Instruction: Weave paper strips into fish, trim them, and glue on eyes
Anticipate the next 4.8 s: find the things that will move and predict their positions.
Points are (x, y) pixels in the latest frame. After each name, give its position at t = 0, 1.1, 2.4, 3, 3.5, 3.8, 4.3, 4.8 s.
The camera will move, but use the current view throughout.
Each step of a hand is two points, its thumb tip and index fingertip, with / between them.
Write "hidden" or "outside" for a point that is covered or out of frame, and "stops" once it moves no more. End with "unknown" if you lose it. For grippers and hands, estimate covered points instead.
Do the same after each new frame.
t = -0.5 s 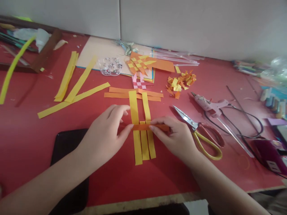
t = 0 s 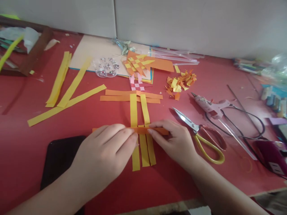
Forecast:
right hand: (151, 130)/(149, 129) (145, 140)/(147, 124) (158, 136)/(155, 116) (163, 135)/(154, 127) (148, 134)/(146, 137) (146, 134)/(141, 131) (147, 130)/(141, 132) (147, 132)/(143, 128)

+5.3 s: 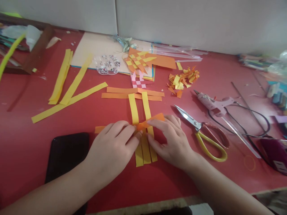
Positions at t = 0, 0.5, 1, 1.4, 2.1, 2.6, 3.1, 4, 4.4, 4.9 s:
left hand: (135, 137)/(138, 135) (135, 137)/(138, 134) (134, 137)/(138, 135) (133, 138)/(138, 134) (134, 140)/(140, 135) (134, 138)/(140, 132) (134, 137)/(143, 130) (136, 137)/(143, 132) (135, 139)/(142, 131) (134, 138)/(140, 134)
right hand: (151, 131)/(148, 124) (152, 132)/(158, 112) (153, 133)/(163, 106) (155, 130)/(157, 116) (153, 134)/(149, 129) (151, 134)/(155, 115) (152, 134)/(155, 113) (154, 134)/(153, 114) (153, 135)/(153, 115) (154, 128)/(153, 125)

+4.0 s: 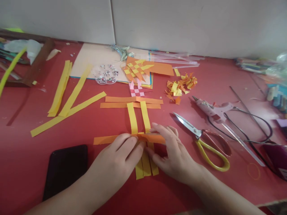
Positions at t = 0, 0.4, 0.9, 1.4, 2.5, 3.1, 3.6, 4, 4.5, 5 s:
right hand: (154, 144)/(152, 125) (152, 145)/(151, 126) (154, 139)/(151, 136) (153, 138)/(153, 133) (155, 144)/(153, 127) (156, 141)/(154, 127) (155, 142)/(159, 120) (153, 144)/(160, 117) stops

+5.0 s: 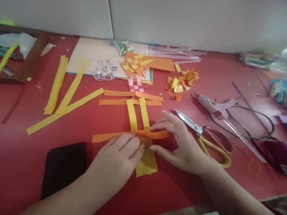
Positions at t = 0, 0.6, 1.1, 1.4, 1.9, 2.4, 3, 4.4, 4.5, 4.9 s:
right hand: (153, 143)/(159, 113) (156, 129)/(155, 122) (155, 129)/(156, 121) (156, 129)/(156, 120) (154, 130)/(155, 119) (153, 131)/(153, 122) (153, 131)/(154, 121) (153, 129)/(152, 122) (153, 131)/(149, 128) (155, 135)/(148, 135)

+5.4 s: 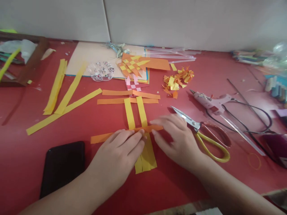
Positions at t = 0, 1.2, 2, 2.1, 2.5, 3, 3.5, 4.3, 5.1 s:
right hand: (156, 129)/(151, 126) (153, 129)/(145, 123) (150, 130)/(143, 118) (150, 130)/(143, 118) (149, 130)/(145, 118) (149, 129)/(143, 111) (150, 129)/(141, 105) (163, 112)/(158, 95) (148, 127)/(145, 128)

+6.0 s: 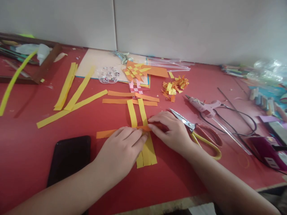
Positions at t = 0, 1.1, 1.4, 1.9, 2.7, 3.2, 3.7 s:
left hand: (138, 145)/(146, 135) (138, 145)/(147, 135) (139, 144)/(144, 137) (137, 144)/(144, 137) (137, 142)/(141, 140) (137, 142)/(142, 141) (138, 143)/(146, 135)
right hand: (152, 123)/(149, 122) (156, 126)/(154, 123) (151, 131)/(156, 129) (154, 130)/(155, 129) (149, 133)/(138, 128) (149, 134)/(137, 128) (166, 119)/(164, 100)

